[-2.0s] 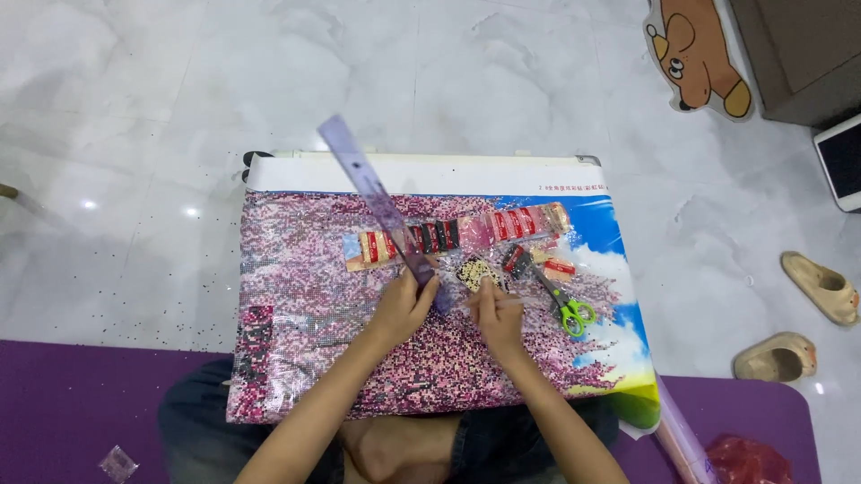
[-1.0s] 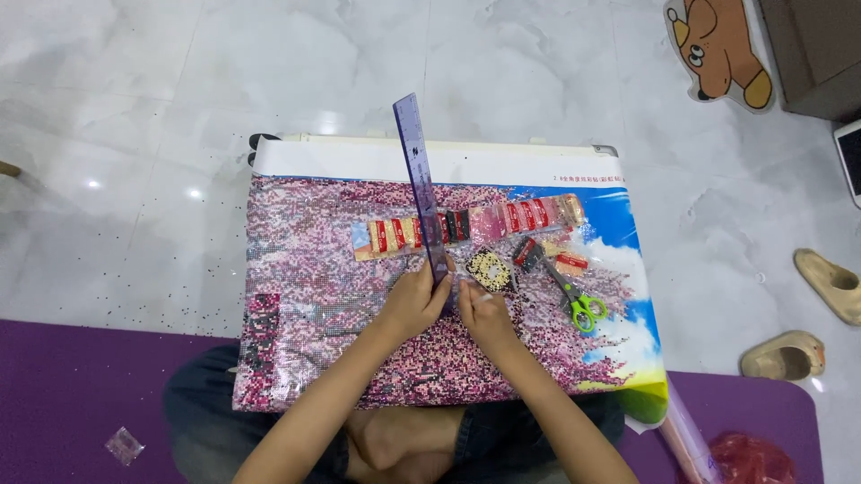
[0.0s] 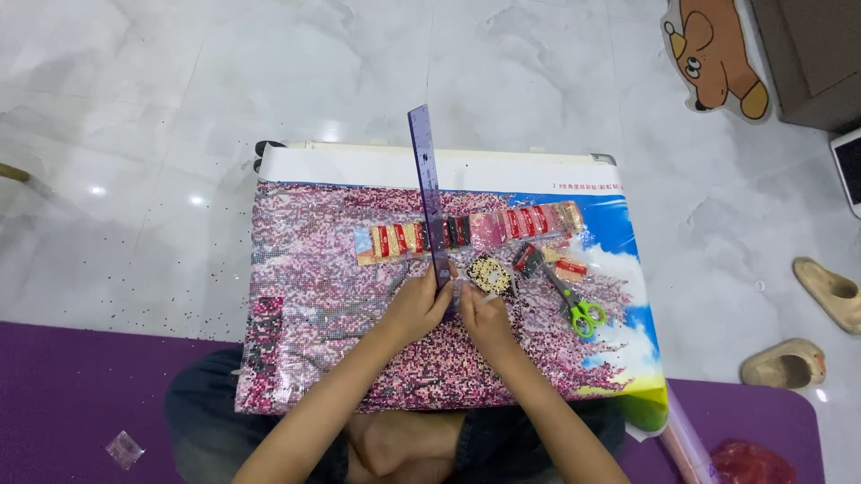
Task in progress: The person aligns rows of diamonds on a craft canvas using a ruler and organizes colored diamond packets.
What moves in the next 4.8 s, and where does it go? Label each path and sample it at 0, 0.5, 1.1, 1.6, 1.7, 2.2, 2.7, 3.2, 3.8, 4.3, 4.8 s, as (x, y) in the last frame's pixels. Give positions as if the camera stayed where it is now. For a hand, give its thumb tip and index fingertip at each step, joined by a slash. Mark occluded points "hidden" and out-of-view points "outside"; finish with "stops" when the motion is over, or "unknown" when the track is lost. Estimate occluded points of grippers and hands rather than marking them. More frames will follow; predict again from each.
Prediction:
translucent purple ruler: (433, 212) (383, 216) (394, 207) (427, 204) (429, 206) (443, 208) (441, 211) (437, 213) (433, 262) (458, 291) (457, 292)
clear diamond painting pen: (479, 301) (548, 266) (540, 262) (503, 289) (500, 289) (490, 296) (487, 296) (479, 297) (499, 296) (540, 263) (533, 264)
left hand: (450, 284)/(453, 273) (443, 264)/(442, 250) (436, 260)/(442, 238) (453, 275)/(452, 274) (454, 277)/(449, 277) (455, 282)/(451, 271) (456, 283)/(449, 275) (452, 281)/(451, 277) (440, 318)/(449, 315) (446, 342)/(457, 316) (447, 344)/(456, 311)
right hand: (459, 286)/(456, 313) (553, 246)/(531, 265) (512, 249)/(506, 275) (498, 272)/(480, 304) (484, 277)/(472, 307) (469, 283)/(465, 308) (467, 283)/(463, 303) (460, 285)/(457, 306) (507, 273)/(479, 298) (522, 245)/(509, 267) (511, 248)/(504, 273)

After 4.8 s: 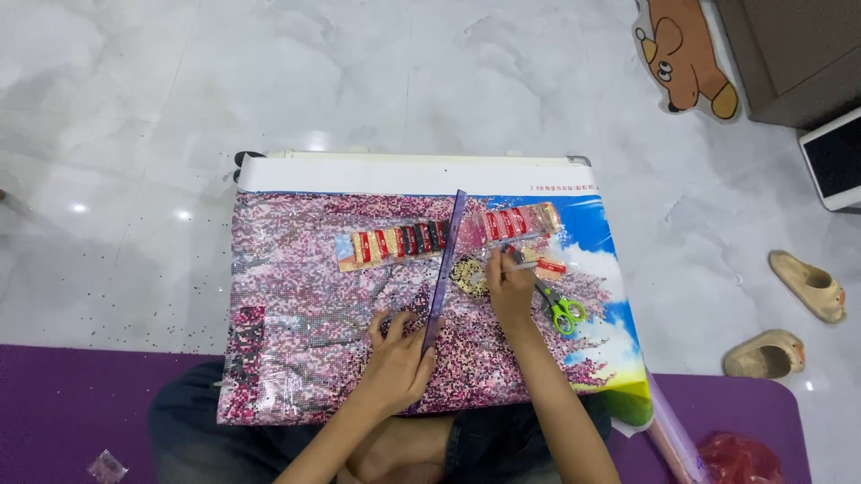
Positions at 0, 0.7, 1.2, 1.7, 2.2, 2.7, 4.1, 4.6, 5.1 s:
translucent purple ruler: (439, 298) (408, 287) (358, 256) (357, 259) (359, 257) (399, 261) (430, 265) stops
clear diamond painting pen: (514, 268) (521, 269) (481, 300) (460, 317) (465, 310) (484, 307) (515, 266) stops
left hand: (430, 351)/(438, 317) (416, 335)/(428, 338) (412, 301)/(419, 297) (412, 305)/(417, 298) (411, 308)/(418, 303) (422, 315)/(428, 320) (439, 326)/(439, 319) stops
right hand: (492, 253)/(487, 277) (504, 253)/(494, 278) (454, 289)/(455, 314) (441, 300)/(452, 321) (444, 298)/(449, 317) (464, 291)/(457, 309) (496, 246)/(493, 273) stops

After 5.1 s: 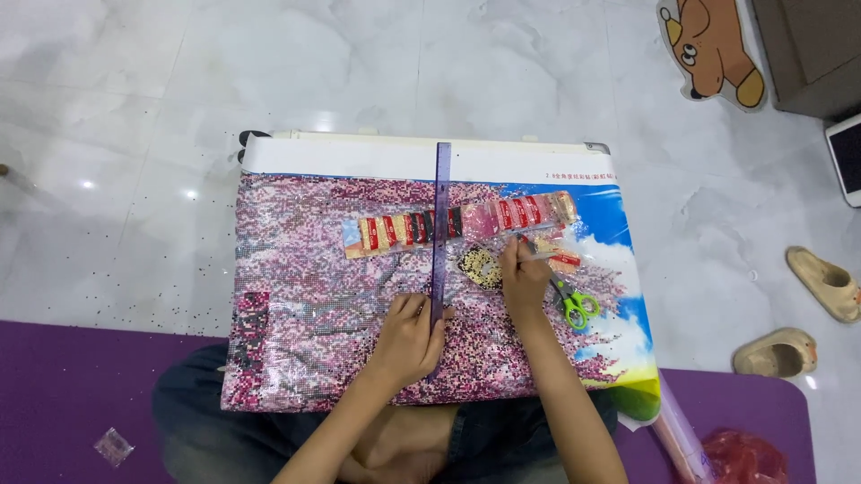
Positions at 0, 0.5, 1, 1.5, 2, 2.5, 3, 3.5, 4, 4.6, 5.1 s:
translucent purple ruler: (439, 257) (440, 257) (377, 244) (316, 262) (343, 250) (357, 249) (364, 239) (405, 233) (397, 233) (411, 235) (394, 234)
clear diamond painting pen: (526, 259) (521, 258) (534, 255) (494, 293) (486, 290) (490, 286) (480, 289) (492, 287) (495, 286) (493, 286) (486, 290)
left hand: (446, 320)/(445, 312) (445, 321)/(447, 313) (421, 302)/(432, 302) (433, 302)/(432, 297) (430, 303)/(439, 298) (432, 306)/(436, 299) (433, 306)/(438, 304) (436, 307)/(439, 318) (434, 306)/(440, 317) (439, 312)/(442, 319) (431, 306)/(440, 314)
right hand: (509, 240)/(504, 268) (502, 241)/(498, 267) (514, 240)/(504, 261) (478, 279)/(466, 306) (468, 281)/(460, 307) (473, 275)/(461, 300) (457, 277)/(459, 307) (480, 274)/(465, 303) (482, 272)/(465, 302) (477, 273)/(462, 304) (467, 279)/(459, 309)

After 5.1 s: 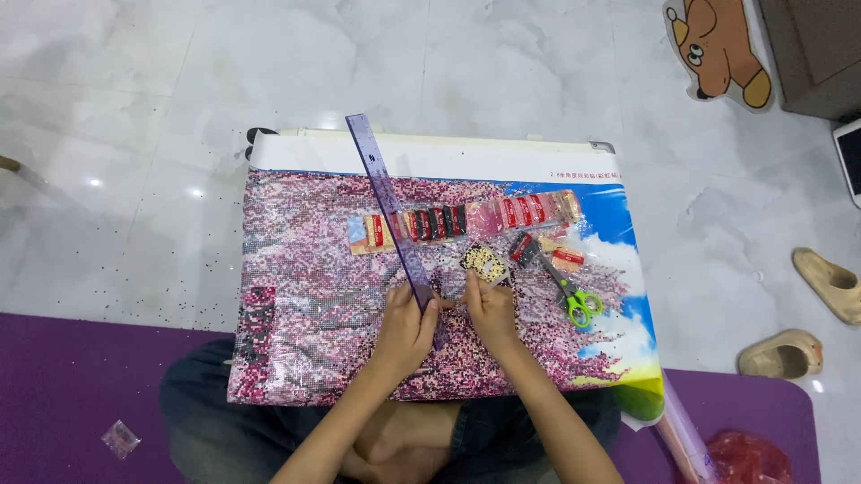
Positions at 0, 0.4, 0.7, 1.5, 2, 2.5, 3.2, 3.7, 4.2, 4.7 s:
translucent purple ruler: (398, 230) (401, 232) (405, 233) (433, 238) (431, 234) (368, 227) (384, 232) (384, 232) (389, 232) (401, 227)
clear diamond painting pen: (488, 286) (483, 288) (491, 281) (532, 248) (526, 247) (519, 262) (484, 283) (487, 280) (480, 282) (478, 284)
left hand: (434, 302)/(443, 310) (436, 303)/(443, 312) (437, 305)/(442, 315) (446, 315)/(448, 321) (446, 313)/(446, 320) (432, 299)/(437, 299) (439, 300)/(439, 296) stops
right hand: (470, 276)/(462, 305) (462, 276)/(461, 306) (474, 274)/(463, 303) (509, 227)/(500, 254) (499, 230)/(499, 258) (497, 250)/(481, 286) (462, 275)/(464, 304) (466, 273)/(464, 302) (459, 272)/(462, 302) (459, 272)/(463, 307)

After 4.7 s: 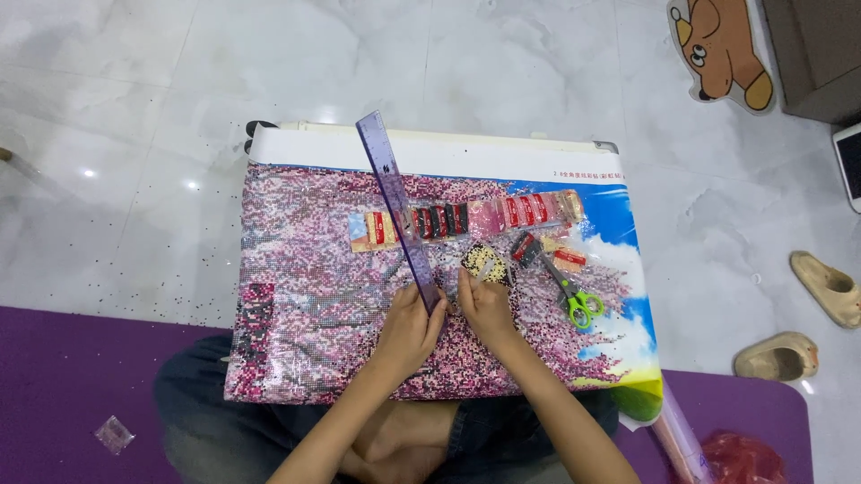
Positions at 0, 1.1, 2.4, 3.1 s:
translucent purple ruler: (405, 226) (426, 225) (406, 226) (392, 226)
clear diamond painting pen: (480, 285) (532, 279) (529, 260) (492, 297)
right hand: (461, 273)/(465, 308) (522, 262)/(497, 290) (505, 245)/(496, 270) (470, 287)/(464, 316)

